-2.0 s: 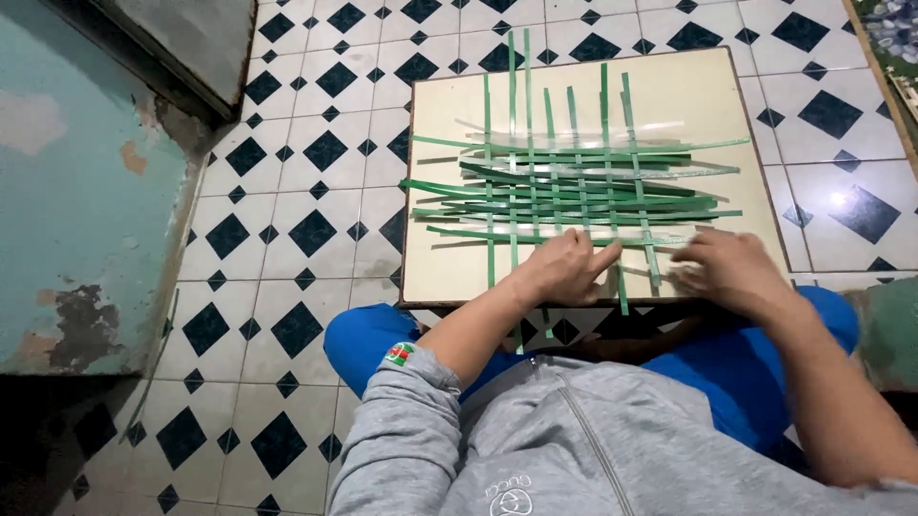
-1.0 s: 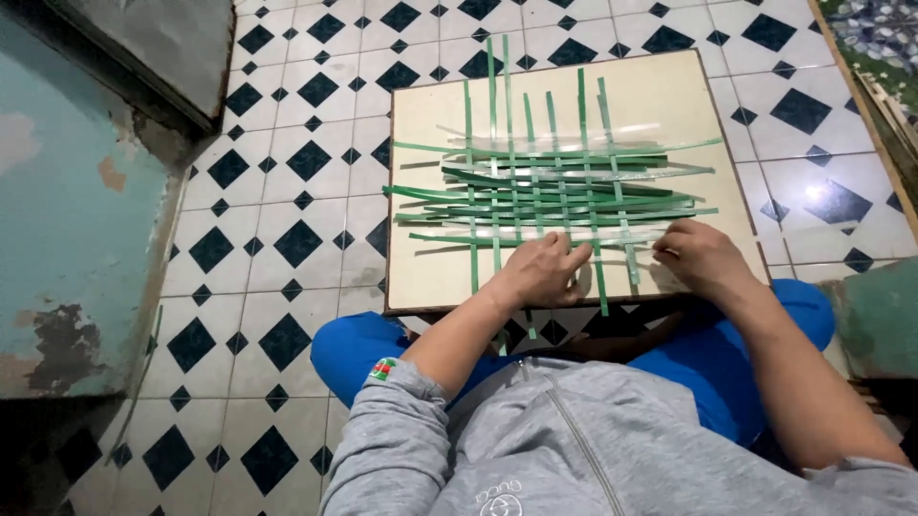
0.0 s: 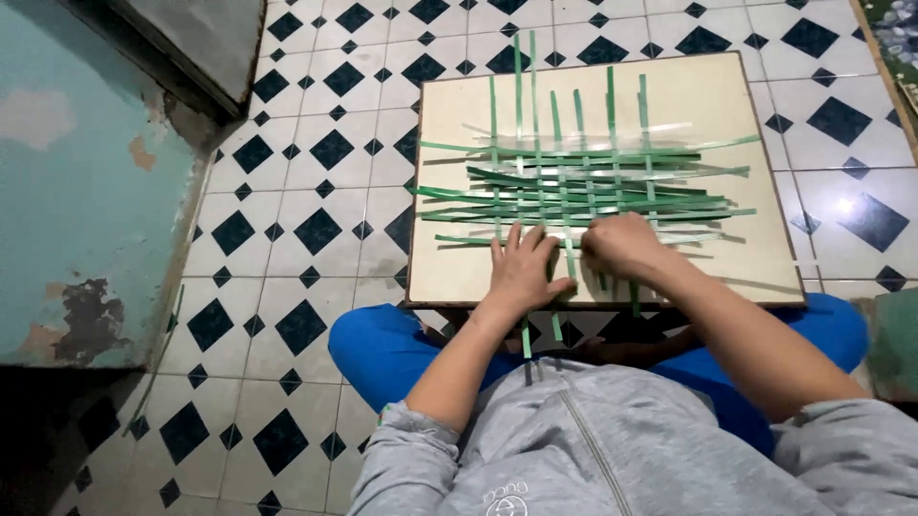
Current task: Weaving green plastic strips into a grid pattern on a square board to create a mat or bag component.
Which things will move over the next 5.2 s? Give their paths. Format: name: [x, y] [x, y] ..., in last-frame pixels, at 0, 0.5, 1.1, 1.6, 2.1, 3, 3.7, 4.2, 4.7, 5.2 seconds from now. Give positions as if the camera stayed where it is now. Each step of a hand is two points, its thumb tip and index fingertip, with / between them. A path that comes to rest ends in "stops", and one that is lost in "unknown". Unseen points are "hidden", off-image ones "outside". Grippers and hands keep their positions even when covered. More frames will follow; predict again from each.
translucent white plastic strip: [688, 251] [700, 262] [701, 262] [675, 250] [667, 251] [671, 251] [669, 259] [669, 260] [669, 257] [660, 255]
left hand: [571, 283]/[558, 242] [575, 281]/[550, 233] [572, 283]/[550, 232] [571, 283]/[552, 231] [572, 282]/[550, 230] [570, 284]/[543, 222] [545, 314]/[547, 249] [556, 280]/[538, 227] [554, 279]/[537, 232] [536, 313]/[537, 228]
right hand: [589, 260]/[593, 257] [589, 271]/[590, 266] [579, 264]/[579, 258] [576, 276]/[577, 267] [576, 274]/[585, 269] [561, 264]/[561, 258] [561, 260]/[559, 256] [563, 263]/[561, 257] [565, 266]/[562, 262] [571, 263]/[572, 259]

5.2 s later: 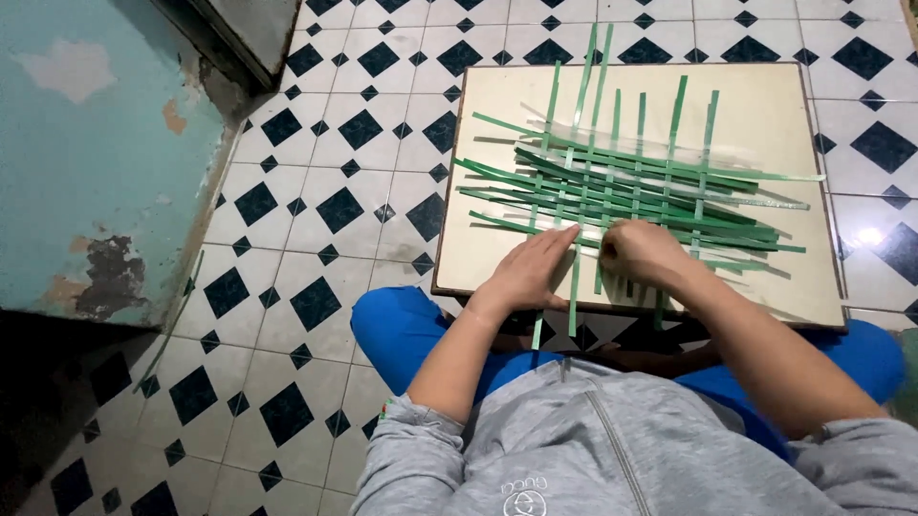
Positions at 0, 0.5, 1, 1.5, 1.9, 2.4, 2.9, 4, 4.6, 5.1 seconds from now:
translucent white plastic strip: [703, 265] [698, 265] [682, 260] [671, 258] [665, 251] [662, 249] [652, 250] [654, 251] [644, 251] [639, 248]
left hand: [569, 311]/[578, 226] [567, 314]/[575, 223] [573, 309]/[569, 214] [551, 293]/[557, 222] [550, 291]/[556, 222] [549, 291]/[552, 223] [511, 285]/[532, 210] [545, 289]/[538, 212] stops
right hand: [608, 264]/[609, 260] [597, 257]/[606, 258] [576, 251]/[578, 248] [570, 257]/[573, 256] [571, 258]/[571, 254] [548, 264]/[548, 258] [556, 259]/[548, 250] [579, 248]/[583, 248] [549, 251]/[545, 244] [543, 248]/[546, 245]

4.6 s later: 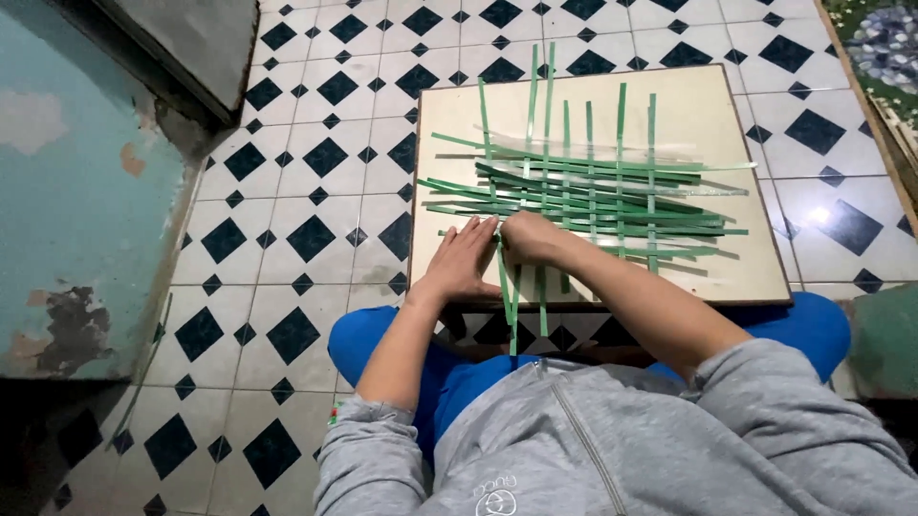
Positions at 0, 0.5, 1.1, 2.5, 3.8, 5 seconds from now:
left hand: [512, 297]/[497, 220] [510, 301]/[496, 220] [513, 303]/[494, 223] [481, 291]/[497, 233] [491, 264]/[509, 204] [589, 259]/[609, 218]
right hand: [514, 258]/[510, 252] [508, 256]/[510, 253] [491, 259]/[494, 256] [675, 293]/[671, 268] [674, 265]/[687, 248] [682, 252]/[682, 245]

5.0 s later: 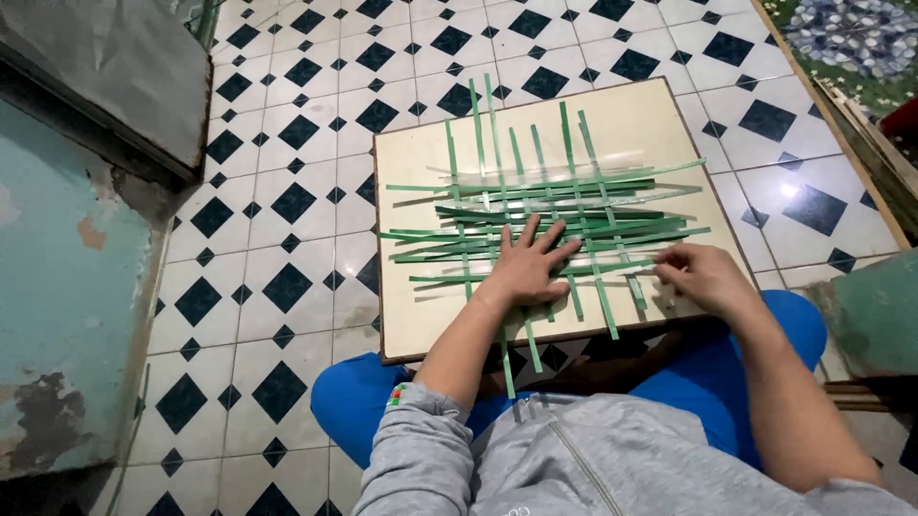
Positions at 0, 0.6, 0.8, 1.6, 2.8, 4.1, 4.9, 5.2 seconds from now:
right hand: [657, 271]/[656, 262] [625, 296]/[634, 272] [634, 314]/[633, 287] [622, 245]/[595, 194] [631, 277]/[627, 271] [648, 279]/[642, 269] [625, 274]/[625, 277] [623, 277]/[620, 274]

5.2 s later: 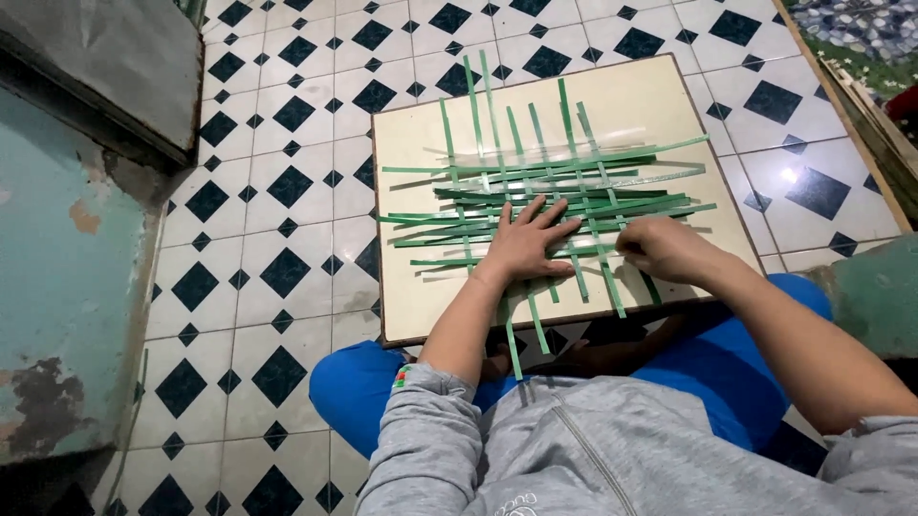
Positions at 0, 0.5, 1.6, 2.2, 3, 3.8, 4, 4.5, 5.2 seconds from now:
left hand: [576, 270]/[581, 220] [575, 270]/[581, 220] [576, 270]/[582, 220] [577, 271]/[582, 220] [574, 268]/[579, 221] [528, 275]/[541, 204] [484, 287]/[499, 212] [487, 275]/[499, 214] [465, 277]/[481, 193]
right hand: [627, 257]/[624, 254] [614, 258]/[606, 255] [616, 263]/[617, 260] [614, 265]/[613, 263] [634, 292]/[641, 266] [623, 260]/[614, 219] [607, 269]/[577, 193] [606, 263]/[579, 200] [616, 259]/[578, 182]

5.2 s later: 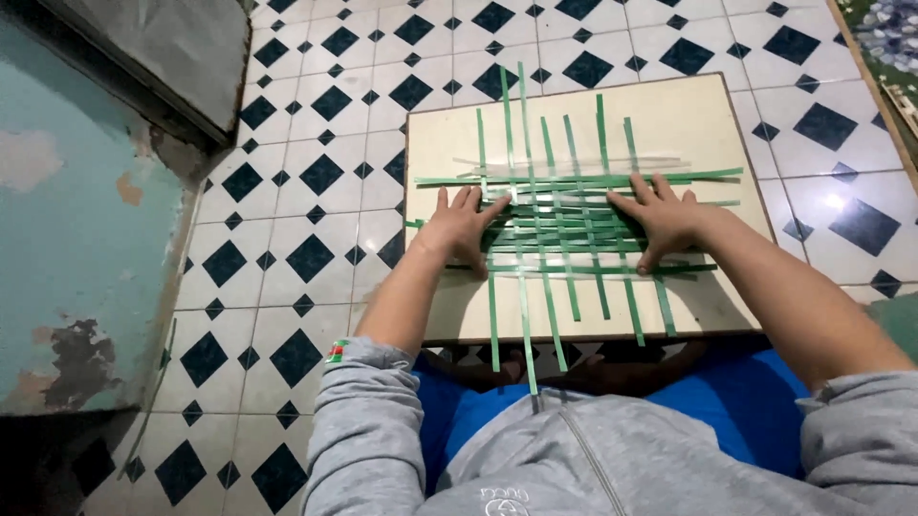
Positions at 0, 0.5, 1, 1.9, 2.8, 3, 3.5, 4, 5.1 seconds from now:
left hand: [484, 282]/[508, 199] [502, 287]/[525, 197] [508, 301]/[522, 211] [548, 331]/[555, 238] [516, 294]/[525, 203] [528, 293]/[530, 200] [501, 298]/[518, 221] [512, 277]/[508, 203] [495, 265]/[504, 203]
right hand: [640, 278]/[608, 195] [640, 283]/[605, 196] [644, 289]/[608, 205] [642, 302]/[607, 217] [642, 304]/[606, 218] [645, 303]/[607, 218] [644, 302]/[608, 218] stops

